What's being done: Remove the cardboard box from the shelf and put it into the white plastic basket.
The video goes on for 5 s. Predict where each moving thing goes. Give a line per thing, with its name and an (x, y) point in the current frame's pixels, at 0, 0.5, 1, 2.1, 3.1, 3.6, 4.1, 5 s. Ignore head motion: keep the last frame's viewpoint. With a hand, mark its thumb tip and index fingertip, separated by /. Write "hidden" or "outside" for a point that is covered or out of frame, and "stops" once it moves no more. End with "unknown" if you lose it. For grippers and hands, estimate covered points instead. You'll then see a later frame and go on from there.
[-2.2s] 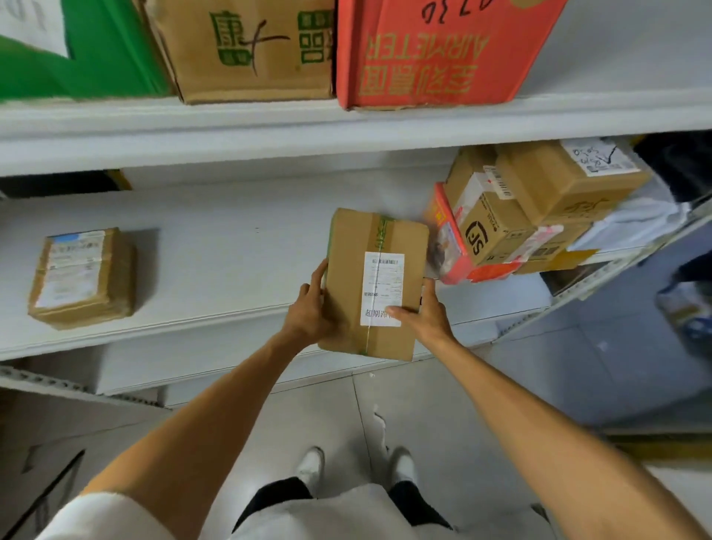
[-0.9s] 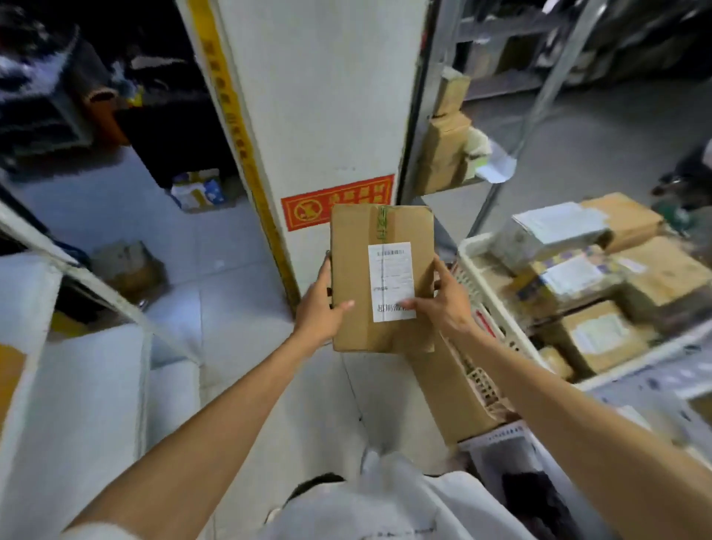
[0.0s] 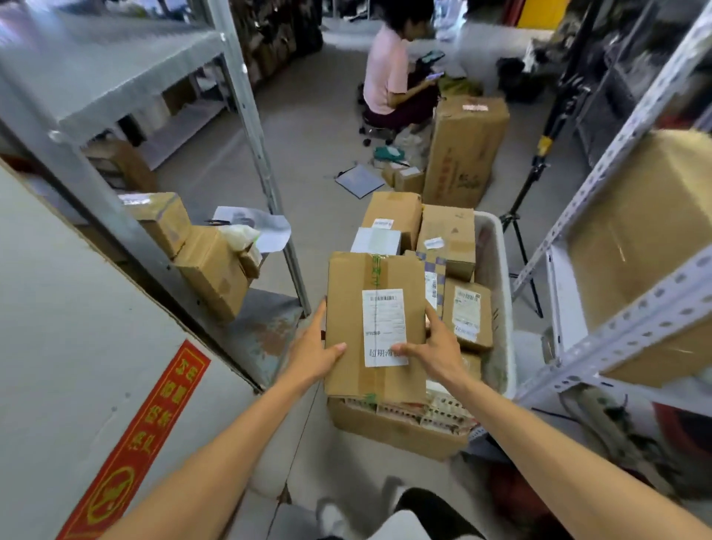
flat cardboard box with green tape: (376, 326) (424, 253) (459, 191) (451, 211) (452, 223) (452, 223) hidden hidden
left hand: (347, 340)/(325, 292) (397, 262)/(381, 228) (432, 205)/(430, 176) (421, 228)/(422, 208) (333, 239)/(323, 217) (163, 460)/(139, 436) outside unknown
right hand: (387, 348)/(413, 304) (434, 264)/(460, 242) (465, 209)/(494, 191) (460, 229)/(474, 220) (361, 239)/(358, 210) (197, 418)/(190, 388) outside unknown

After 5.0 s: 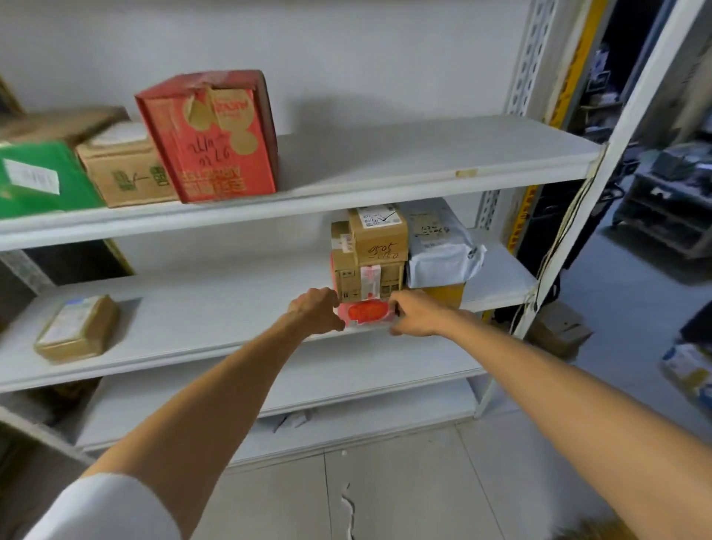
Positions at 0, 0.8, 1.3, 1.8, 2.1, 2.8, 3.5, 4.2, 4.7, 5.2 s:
small cardboard box with handwritten numbers: (378, 233) (382, 228) (383, 245) (353, 270) (345, 277) (293, 291) (244, 299) (135, 306) (127, 315) (122, 320)
left hand: (344, 321)/(340, 301) (370, 262)/(358, 240) (371, 255)/(350, 242) (353, 308)/(331, 287) (351, 321)/(317, 281) (255, 313)/(283, 310) (221, 290)/(218, 293) (111, 307)/(99, 299) (103, 322)/(110, 309) (180, 294)/(183, 284)
right hand: (389, 332)/(387, 314) (400, 253)/(407, 229) (394, 246)/(406, 227) (371, 299)/(385, 252) (370, 271)/(364, 268) (314, 301)/(314, 264) (256, 307)/(262, 286) (130, 310)/(147, 297) (128, 324)/(127, 313) (204, 296)/(208, 291)

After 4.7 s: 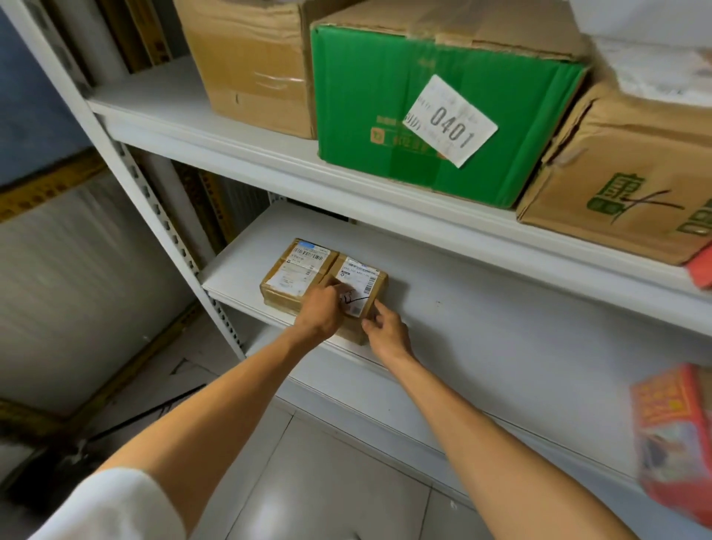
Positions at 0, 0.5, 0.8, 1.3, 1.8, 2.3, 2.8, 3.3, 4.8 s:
left hand: (340, 304)/(348, 286) (458, 337)/(461, 316) (631, 440)/(628, 412) outside outside outside outside outside outside
right hand: (364, 320)/(363, 300) (496, 366)/(493, 349) (679, 475)/(661, 440) outside outside outside outside outside outside

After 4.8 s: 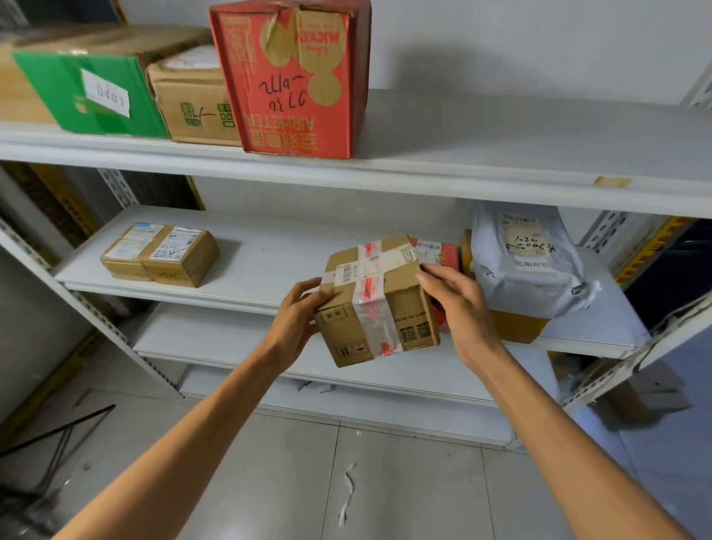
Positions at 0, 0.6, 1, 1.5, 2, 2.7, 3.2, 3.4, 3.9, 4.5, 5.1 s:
cardboard box with red and white tape: (376, 298) (339, 285) (276, 263) (231, 255) stops
grey plastic mailer parcel: (528, 258) (528, 258) (528, 258) (528, 258) (528, 258) (528, 258) (528, 258) (528, 258) (528, 258) (507, 264) (511, 292)
left hand: (332, 292)/(333, 285) (319, 300)/(304, 277) (245, 267)/(236, 250) (200, 257)/(202, 241) (203, 259)/(216, 249) (309, 303)/(324, 288) (372, 350)/(384, 334) (389, 333)/(399, 318) (469, 292)/(470, 278) (529, 272)/(504, 261) (524, 308)/(499, 258)
right hand: (419, 276)/(417, 268) (358, 310)/(366, 272) (282, 283)/(297, 255) (232, 270)/(242, 244) (228, 271)/(244, 250) (350, 313)/(362, 297) (436, 345)/(442, 330) (458, 338)/(465, 325) (573, 320)/(592, 301) (557, 263)/(567, 260) (559, 296)/(566, 269)

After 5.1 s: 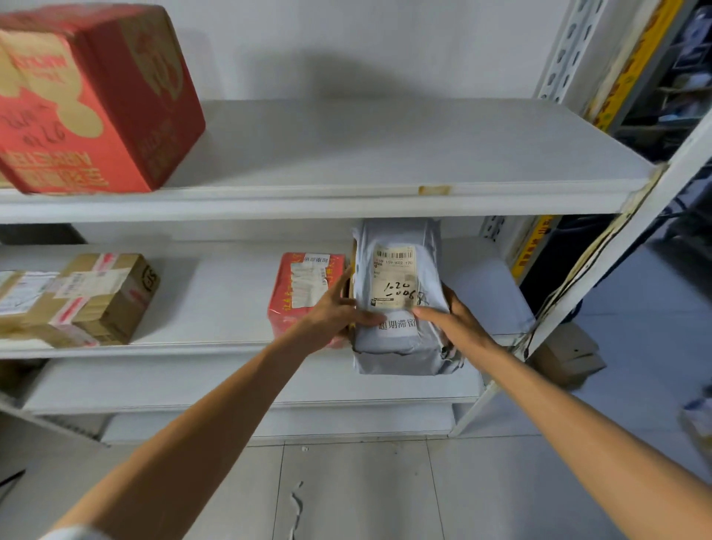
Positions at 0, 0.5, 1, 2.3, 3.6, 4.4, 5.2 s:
grey plastic mailer parcel: (398, 297) (401, 308) (440, 515) hidden hidden hidden hidden
left hand: (379, 324)/(361, 271) (363, 337)/(366, 280) (362, 520)/(423, 428) unknown
right hand: (412, 307)/(424, 276) (396, 330)/(422, 291) outside unknown

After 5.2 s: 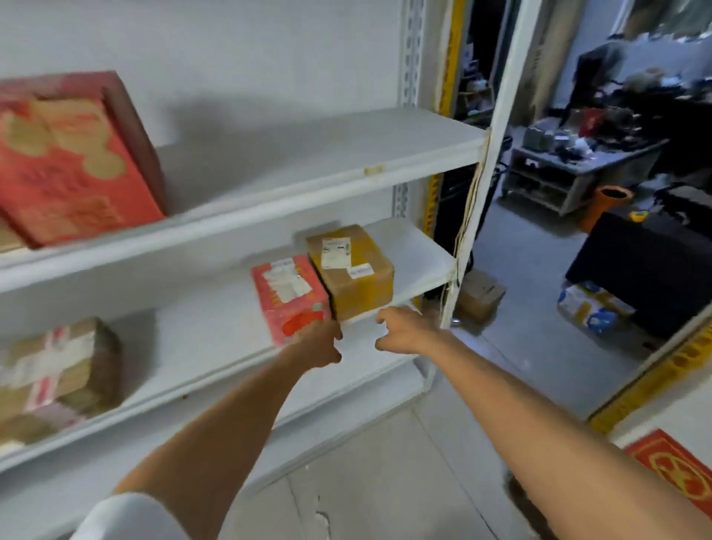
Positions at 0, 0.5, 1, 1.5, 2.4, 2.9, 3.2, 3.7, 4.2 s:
small red box with white label: (290, 296) (290, 296) (284, 289) (286, 289) (267, 303) (268, 305) (268, 305) (264, 306) (258, 319)
left hand: (338, 355)/(339, 335) (292, 368)/(288, 348) (266, 317)/(264, 302) (276, 299)/(257, 298) (255, 320)/(236, 310) (252, 329)/(233, 299) (254, 325)/(232, 299) (254, 327)/(228, 298) (243, 334)/(236, 300)
right hand: (377, 343)/(377, 316) (343, 341)/(343, 324) (305, 298)/(301, 286) (302, 300)/(300, 273) (274, 315)/(284, 290) (281, 318)/(279, 281) (279, 316)/(280, 279) (271, 316)/(277, 287) (257, 327)/(282, 300)

